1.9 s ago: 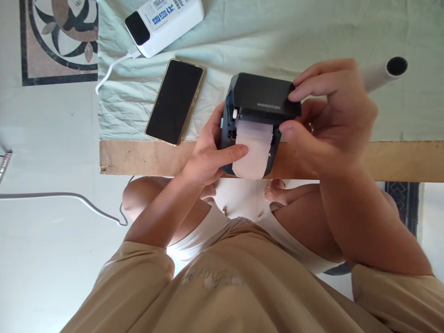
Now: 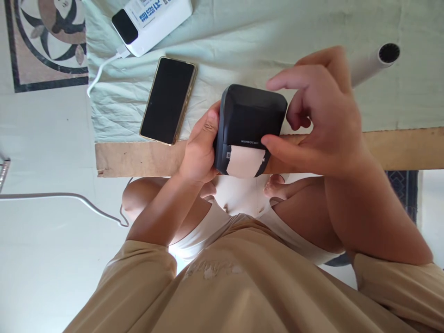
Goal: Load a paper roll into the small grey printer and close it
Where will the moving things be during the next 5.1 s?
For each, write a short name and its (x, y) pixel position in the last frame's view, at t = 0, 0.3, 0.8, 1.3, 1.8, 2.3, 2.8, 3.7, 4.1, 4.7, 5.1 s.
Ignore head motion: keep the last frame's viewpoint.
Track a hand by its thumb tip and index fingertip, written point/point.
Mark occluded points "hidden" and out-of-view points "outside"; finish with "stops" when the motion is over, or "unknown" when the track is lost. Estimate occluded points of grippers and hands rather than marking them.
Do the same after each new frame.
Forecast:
small grey printer with hinged lid: (250, 129) (250, 125) (249, 118) (245, 118) (250, 118) (252, 119) (253, 119) (248, 111) (248, 115) (242, 125) (244, 126)
white paper roll with narrow core: (246, 160) (249, 142) (254, 125) (361, 48) (302, 87) stops
white paper roll with wide black core: (375, 63) (375, 63) (375, 63) (369, 63) (365, 63) (364, 64) (358, 69) (247, 131) (253, 136) (238, 161) (242, 161)
left hand: (210, 96)/(230, 120) (206, 94)/(235, 111) (230, 108)/(244, 114) (225, 106)/(238, 112) (224, 101)/(240, 112) (232, 100)/(243, 112) (238, 104)/(240, 110) (245, 134)/(235, 96) (249, 144)/(233, 93) (221, 119)/(233, 109) (227, 121)/(238, 104)
right hand: (258, 146)/(254, 96) (266, 124)/(271, 105) (252, 135)/(260, 127) (340, 63)/(342, 42) (312, 91)/(331, 55) (339, 86)/(378, 30) (309, 107)/(361, 19) (244, 156)/(250, 167) (285, 96)/(290, 67) unknown

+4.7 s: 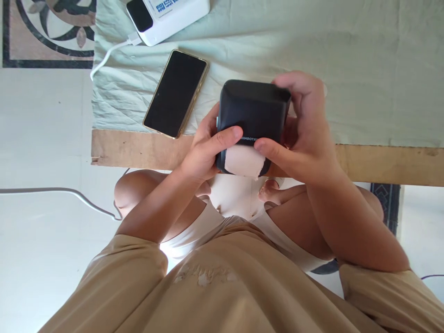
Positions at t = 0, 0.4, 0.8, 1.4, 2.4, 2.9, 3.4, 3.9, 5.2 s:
small grey printer with hinged lid: (252, 125) (253, 126) (252, 126) (251, 124) (261, 125) (263, 121) (260, 122) (249, 118) (260, 120)
white paper roll with narrow core: (312, 95) (312, 95) (312, 95) (312, 95) (312, 95) (312, 95) (297, 103) (297, 102) hidden
white paper roll with wide black core: (244, 160) (248, 161) (247, 158) (246, 153) (431, 68) (354, 88) (357, 94) stops
left hand: (235, 116)/(243, 109) (241, 118)/(249, 105) (230, 96)/(245, 103) (225, 96)/(235, 114) (250, 111)/(252, 110) (245, 109)/(249, 111) (241, 106)/(252, 108) (223, 101)/(238, 110) (242, 108)/(247, 108)

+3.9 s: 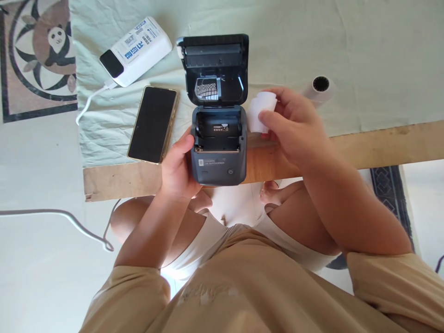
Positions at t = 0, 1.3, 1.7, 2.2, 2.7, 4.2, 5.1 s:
small grey printer with hinged lid: (219, 135) (228, 136) (228, 142) (226, 139) (228, 134) (227, 142) (226, 145)
white paper roll with narrow core: (263, 111) (303, 99) (233, 129) (226, 141) (225, 151) (234, 171) (229, 173)
left hand: (191, 126)/(208, 131) (206, 131)/(216, 127) (209, 136)/(215, 126) (206, 136)/(216, 128) (218, 151)/(216, 126) (221, 166)/(207, 119) (191, 127)/(213, 122)
right hand: (254, 115)/(256, 96) (266, 119)/(249, 60) (235, 128)/(238, 136) (235, 136)/(234, 148) (225, 169)/(230, 183) (241, 149)/(232, 116) (238, 147)/(226, 111)

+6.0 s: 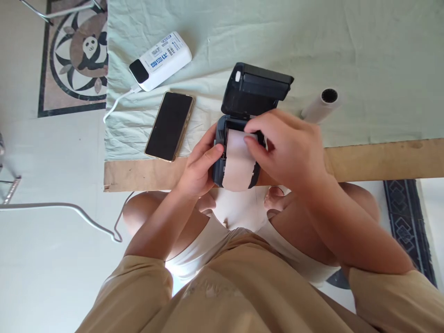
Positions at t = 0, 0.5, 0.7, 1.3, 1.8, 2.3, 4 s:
white paper roll with narrow core: (240, 143) (289, 135) (330, 96) (283, 119) (287, 119) stops
white paper roll with wide black core: (321, 105) (321, 105) (321, 105) (321, 105) (323, 102) (373, 71) hidden
left hand: (221, 138)/(232, 128) (222, 137)/(230, 131) (215, 134)/(223, 130) (213, 133)/(225, 132) (218, 134)/(227, 131) (219, 134)/(227, 132) unknown
right hand: (253, 136)/(247, 139) (282, 151)/(289, 117) (301, 112)/(316, 92) (270, 137)/(275, 102) (307, 108)/(320, 92) (353, 85)/(378, 54) (255, 153)/(256, 152)

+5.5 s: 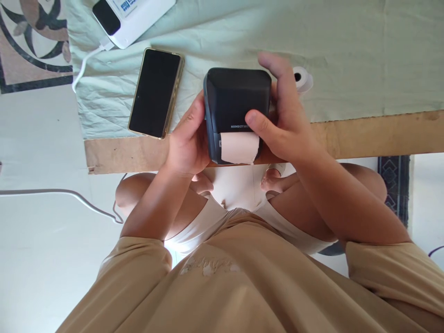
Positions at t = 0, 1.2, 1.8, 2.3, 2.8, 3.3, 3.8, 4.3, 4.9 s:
small grey printer with hinged lid: (237, 113) (247, 117) (237, 105) (240, 105) (237, 108) (240, 108) (236, 106) (238, 101) (239, 109)
white paper roll with narrow core: (300, 80) (300, 80) (300, 80) (300, 80) (291, 83) (254, 95) (238, 108) (235, 118) (241, 127)
white paper roll with wide black core: (239, 147) (251, 126) (375, 61) (355, 63) stops
left hand: (200, 86)/(228, 93) (227, 118)/(241, 101) (205, 90)/(222, 99) (207, 90)/(225, 99) (208, 92)/(225, 98) (234, 119)/(229, 98) (228, 113)/(228, 94) (236, 125)/(229, 96) (235, 143)/(224, 105)

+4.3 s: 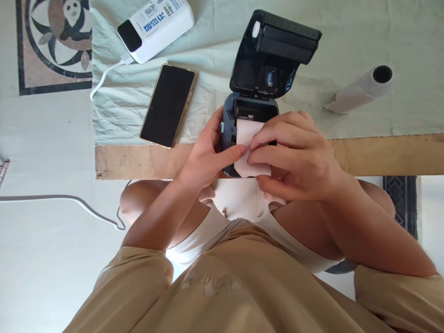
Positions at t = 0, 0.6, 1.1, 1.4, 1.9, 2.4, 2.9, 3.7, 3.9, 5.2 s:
small grey printer with hinged lid: (250, 118) (252, 126) (252, 132) (253, 134) (252, 135) (252, 135) (252, 134) (257, 125) stops
white paper roll with narrow core: (249, 136) (253, 142) (251, 161) (249, 168) (248, 167) (248, 167) (250, 164) (254, 131) (252, 130) (296, 105)
left hand: (248, 142)/(241, 112) (246, 158)/(236, 120) (245, 162)/(239, 115) (235, 135)/(244, 119) (237, 124)/(240, 113) (236, 128)/(240, 116) (220, 111)/(241, 120) (232, 114)/(242, 119) (237, 115)/(246, 121) (235, 113)/(241, 121)
right hand: (259, 163)/(258, 167) (271, 138)/(276, 119) (256, 151)/(261, 128) (259, 153)/(254, 102) (256, 154)/(253, 100) (257, 152)/(253, 100) (253, 147)/(258, 96) (304, 79)/(336, 100) (265, 124)/(264, 124) (338, 86)/(354, 53)

